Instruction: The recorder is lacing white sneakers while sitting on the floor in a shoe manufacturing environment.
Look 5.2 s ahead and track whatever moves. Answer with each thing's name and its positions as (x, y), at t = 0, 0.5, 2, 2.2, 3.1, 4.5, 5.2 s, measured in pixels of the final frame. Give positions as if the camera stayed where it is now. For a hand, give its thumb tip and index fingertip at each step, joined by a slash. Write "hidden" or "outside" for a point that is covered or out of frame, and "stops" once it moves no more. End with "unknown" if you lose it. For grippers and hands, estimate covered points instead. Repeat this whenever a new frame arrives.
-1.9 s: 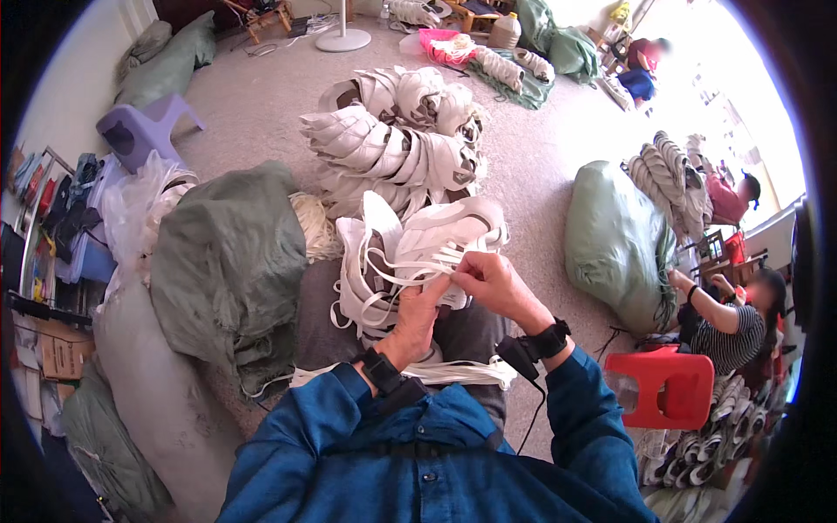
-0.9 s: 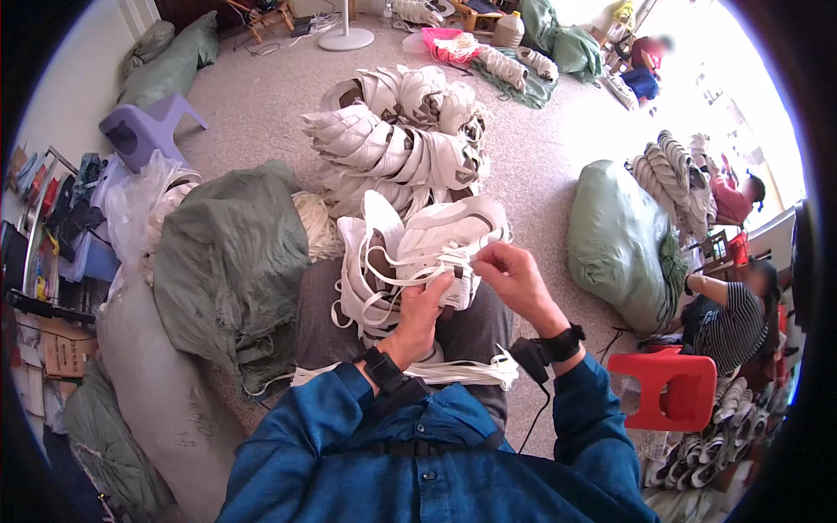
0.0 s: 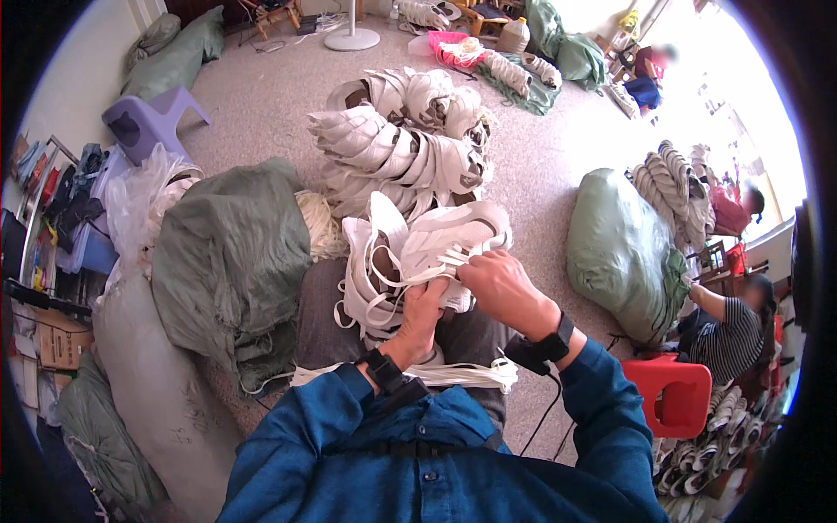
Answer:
white flat shoelace: (439, 267) (440, 266) (424, 278) (424, 275) (446, 274) (453, 274) (455, 270)
left hand: (446, 275)/(451, 269) (451, 267)/(454, 259) (438, 283)/(441, 281) (446, 281)/(449, 271) (440, 285)/(448, 279) (440, 289)/(446, 277) (416, 286)/(412, 278)
right hand: (474, 280)/(472, 278) (464, 266)/(465, 266) (442, 289)/(447, 285) (455, 275)/(458, 271) (466, 291)/(468, 291) (521, 297)/(521, 293) (491, 295)/(479, 304)

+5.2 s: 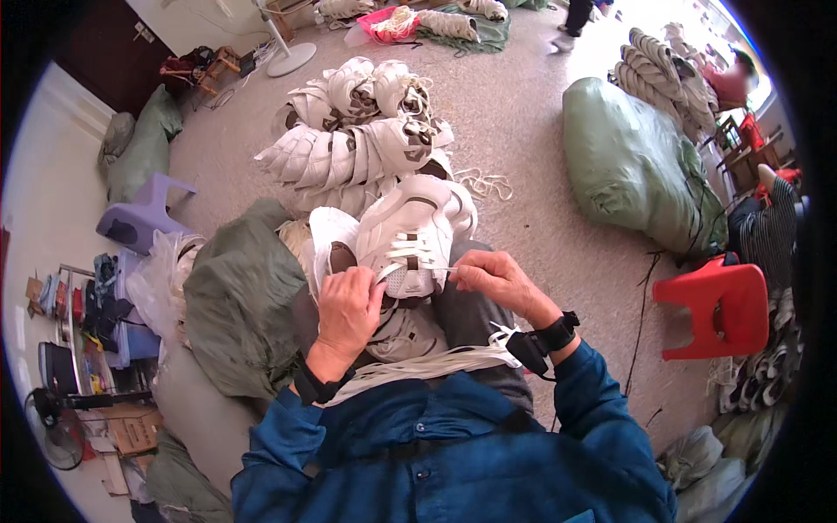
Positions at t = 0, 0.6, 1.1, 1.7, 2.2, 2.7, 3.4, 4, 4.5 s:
white flat shoelace: (413, 258) (416, 256) (425, 255) (415, 253) (411, 252) (412, 251) (403, 268) (412, 256) (403, 272)
left hand: (381, 287)/(371, 281) (405, 296)/(400, 280) (427, 283)/(428, 270) (424, 278)/(425, 267) (428, 280)/(429, 264) (431, 279)/(432, 262) (351, 325)/(347, 325) (416, 285)/(417, 284) (364, 366)/(363, 371)
right hand: (460, 270)/(455, 282) (523, 231)/(525, 263) (632, 223)/(624, 220) (451, 280)/(449, 282) (449, 269)/(451, 262) (451, 268)/(454, 264) (443, 279)/(452, 259) (437, 280)/(447, 271) (435, 277)/(443, 268)

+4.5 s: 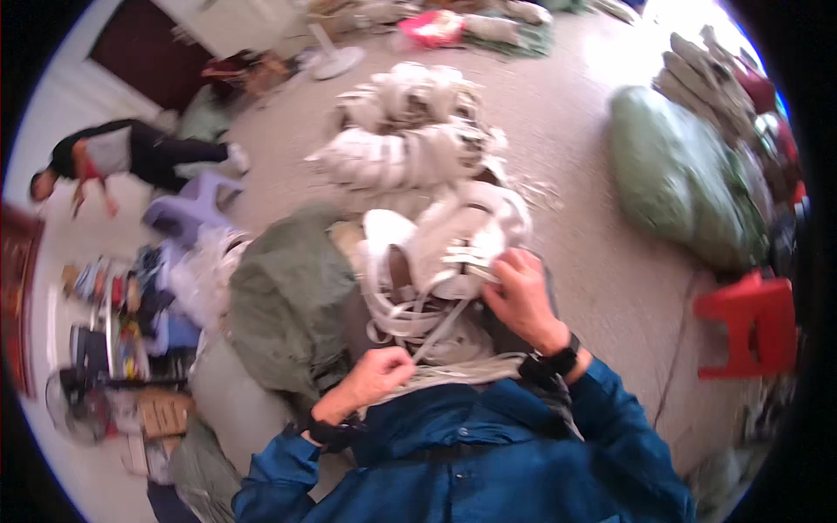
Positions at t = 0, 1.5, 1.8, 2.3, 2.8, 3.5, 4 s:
white flat shoelace: (463, 277) (469, 257) (482, 274) (482, 261) (493, 259) (491, 254) (483, 253)
left hand: (416, 366)/(415, 371) (473, 313)/(480, 288) (451, 313)/(457, 293) (430, 276)/(438, 271) (436, 260)/(434, 259) (452, 271)/(451, 266) (449, 268)/(447, 265)
right hand: (494, 285)/(503, 277) (480, 296)/(470, 277) (520, 250)/(508, 259) (572, 245)/(557, 247) (583, 250)/(570, 245) (482, 288)/(471, 271) (468, 289)/(459, 268)

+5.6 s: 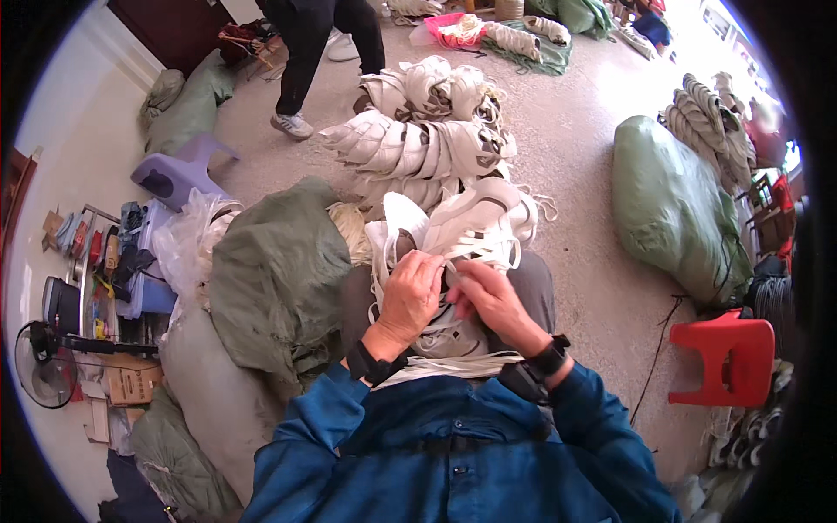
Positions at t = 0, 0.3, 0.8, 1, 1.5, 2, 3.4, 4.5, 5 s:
white sneaker upper: (473, 230) (475, 231) (475, 230) (478, 232) (478, 232) (485, 232) (480, 233) (484, 234) (491, 233)
white flat shoelace: (473, 251) (478, 254) (477, 269) (476, 266) (475, 268) (481, 270) (472, 268) (484, 263) (490, 264)
left hand: (439, 272)/(441, 260) (443, 276)/(443, 264) (444, 273)/(441, 259) (445, 264)/(442, 251) (484, 295)/(482, 273) (480, 278)/(481, 269) (495, 289)/(490, 287) (478, 284)/(475, 272) (472, 266)/(475, 257)
right hand: (465, 280)/(454, 279) (464, 284)/(465, 300) (577, 332)/(580, 329) (552, 298)/(554, 289) (517, 291)/(513, 304) (539, 313)/(529, 320) (537, 292)/(526, 296) (475, 453)/(468, 448) (516, 437)/(509, 437)

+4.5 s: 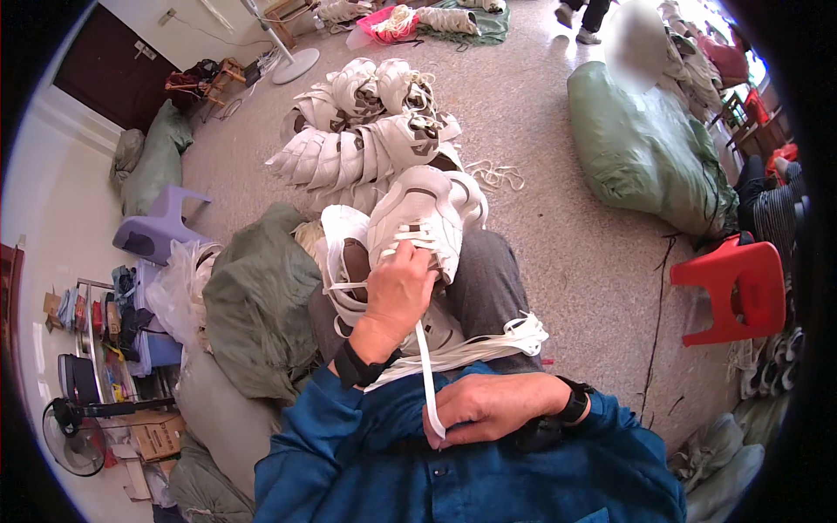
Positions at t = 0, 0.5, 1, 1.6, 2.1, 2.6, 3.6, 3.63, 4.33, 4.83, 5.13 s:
white sneaker upper: (418, 225) (420, 223) (418, 226) (419, 223) (411, 223) (404, 220) (405, 235) (405, 236) (398, 236) (392, 235) (392, 231)
left hand: (432, 275)/(425, 263) (418, 259)/(418, 249) (307, 283)/(309, 274) (445, 282)/(440, 266) (400, 275)/(406, 252) (395, 310)/(398, 297) (409, 274)/(417, 261) (409, 274)/(417, 261) (422, 277)/(427, 264) stops
right hand: (447, 448)/(439, 444) (480, 428)/(474, 428) (551, 274)/(549, 275) (470, 275)/(467, 270) (520, 304)/(514, 292) (455, 276)/(452, 260) (460, 267)/(458, 261) (462, 269)/(460, 262) (402, 267)/(389, 256) (410, 264)/(413, 260) (400, 249)/(411, 250)

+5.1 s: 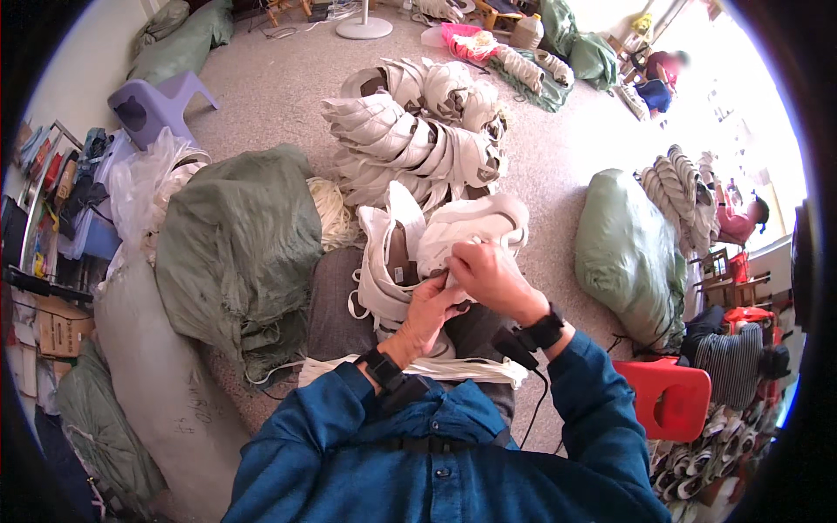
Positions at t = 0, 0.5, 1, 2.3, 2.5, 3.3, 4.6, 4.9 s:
white flat shoelace: (468, 259) (469, 259) (463, 265) (467, 270) (469, 268) (481, 270) (479, 270) (472, 266)
right hand: (459, 258)/(463, 262) (456, 275)/(464, 288) (468, 304)/(447, 313) (486, 284)/(483, 279) (488, 278)/(488, 271) (523, 274)/(519, 265) (529, 278)/(520, 275) (486, 279)/(485, 286)

